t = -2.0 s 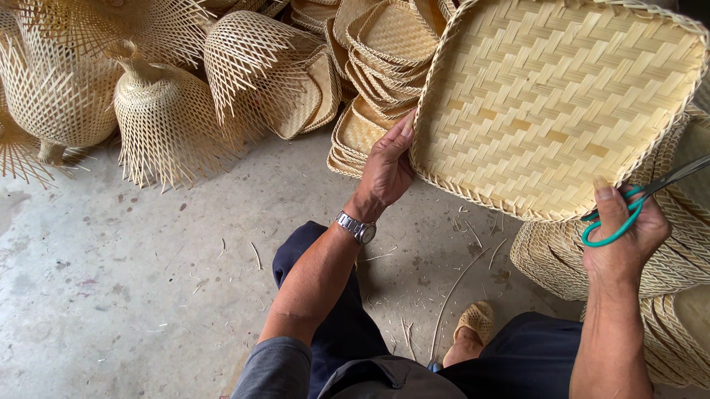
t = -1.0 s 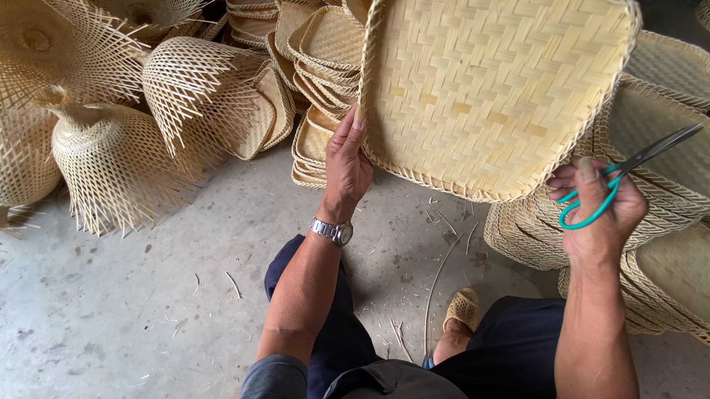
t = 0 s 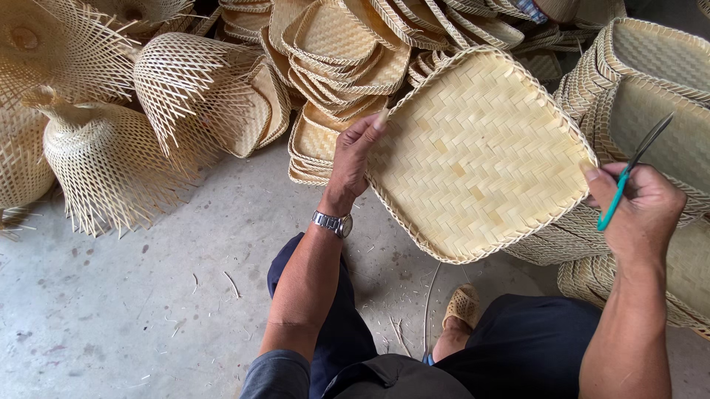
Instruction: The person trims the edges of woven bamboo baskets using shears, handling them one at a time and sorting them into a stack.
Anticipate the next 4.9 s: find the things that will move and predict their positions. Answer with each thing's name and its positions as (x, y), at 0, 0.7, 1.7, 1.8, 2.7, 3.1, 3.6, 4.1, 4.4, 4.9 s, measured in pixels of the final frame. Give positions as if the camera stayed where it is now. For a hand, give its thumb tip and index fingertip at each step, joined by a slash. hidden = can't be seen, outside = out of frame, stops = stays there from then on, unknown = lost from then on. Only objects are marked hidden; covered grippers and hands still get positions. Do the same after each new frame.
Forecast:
teal-handled shears: (629, 170) (550, 198) (545, 196) (547, 196) (583, 200) (561, 190) (569, 190) (640, 234) outside outside
square woven bamboo tray: (477, 155) (449, 204) (446, 218) (448, 213) (472, 117) (476, 108) (482, 107) (570, 131) outside outside
left hand: (381, 125)/(387, 117) (449, 165)/(446, 111) (441, 177)/(429, 145) (440, 175)/(431, 141) (381, 126)/(379, 107) (380, 133)/(389, 123) (379, 134)/(385, 130) (405, 149)/(416, 143) (402, 144)/(409, 139) (403, 156)/(407, 154)
right hand: (592, 175)/(597, 179) (527, 191)/(547, 195) (521, 188)/(539, 190) (523, 189)/(540, 191) (560, 192)/(556, 193) (532, 185)/(536, 184) (541, 187)/(544, 186) (614, 218)/(607, 226) outside outside

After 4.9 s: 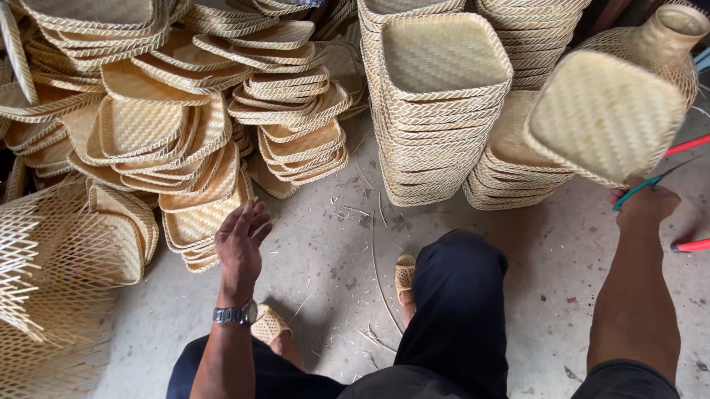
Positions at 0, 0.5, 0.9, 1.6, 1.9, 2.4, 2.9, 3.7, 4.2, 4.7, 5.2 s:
teal-handled shears: (655, 181) (616, 160) (606, 154) (487, 209) (431, 215) (414, 226) (399, 229) (385, 237) (386, 248) (382, 250) (382, 252)
square woven bamboo tray: (605, 116) (550, 122) (543, 118) hidden hidden hidden hidden (528, 154) stops
square woven bamboo tray: (200, 219) (200, 219) (200, 219) (200, 219) (200, 219) (218, 222) (220, 220) (285, 284) (278, 289) (279, 270) (277, 270)
small stack of woven bamboo trays: hidden hidden hidden hidden hidden (205, 222) (204, 223) (263, 300) (255, 309) (256, 318) (256, 318)
left hand: (246, 210)/(251, 204) (248, 231)/(253, 229) (268, 231)/(269, 230) (245, 220)/(236, 225) (222, 229)/(222, 239) (254, 241)/(224, 232) (250, 229)/(245, 233) (295, 312)/(296, 320) (288, 309)/(291, 318) (277, 294)/(281, 303) (275, 289)/(284, 298)
right hand: (629, 170)/(632, 176) (593, 145)/(594, 154) (583, 143)/(585, 150) (458, 201)/(469, 193) (420, 223)/(426, 210) (415, 236)/(426, 223) (404, 238)/(413, 230) (388, 251)/(403, 238) (392, 262)/(411, 250) (386, 265)/(406, 252) (387, 266)/(408, 254)

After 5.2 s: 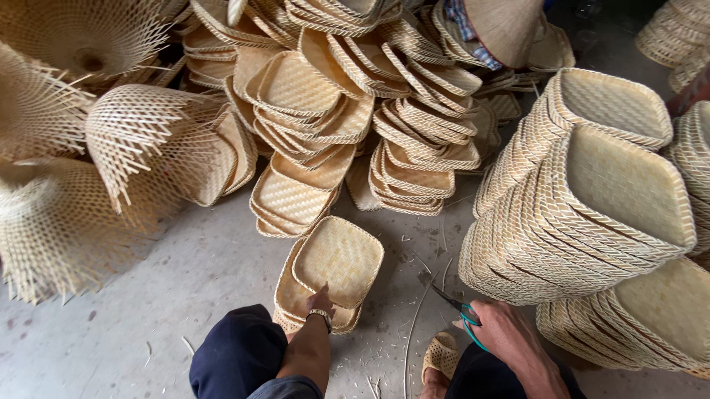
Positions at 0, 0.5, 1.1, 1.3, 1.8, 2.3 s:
teal-handled shears: (460, 308) (460, 310) (527, 269) (542, 239) (516, 224) (523, 223)
square woven bamboo tray: (338, 262) (345, 252) (395, 168) (405, 156) (417, 166) (401, 241)
left hand: (327, 276)/(328, 288) (321, 265)/(322, 272) (323, 180)/(334, 185) (316, 162)/(328, 156) (322, 177)/(332, 166) (398, 231)/(353, 142)
right hand: (460, 322)/(484, 324) (459, 324)/(479, 322) (501, 270)/(510, 253) (523, 238)/(514, 228) (490, 225)/(500, 236) (494, 231)/(499, 226)

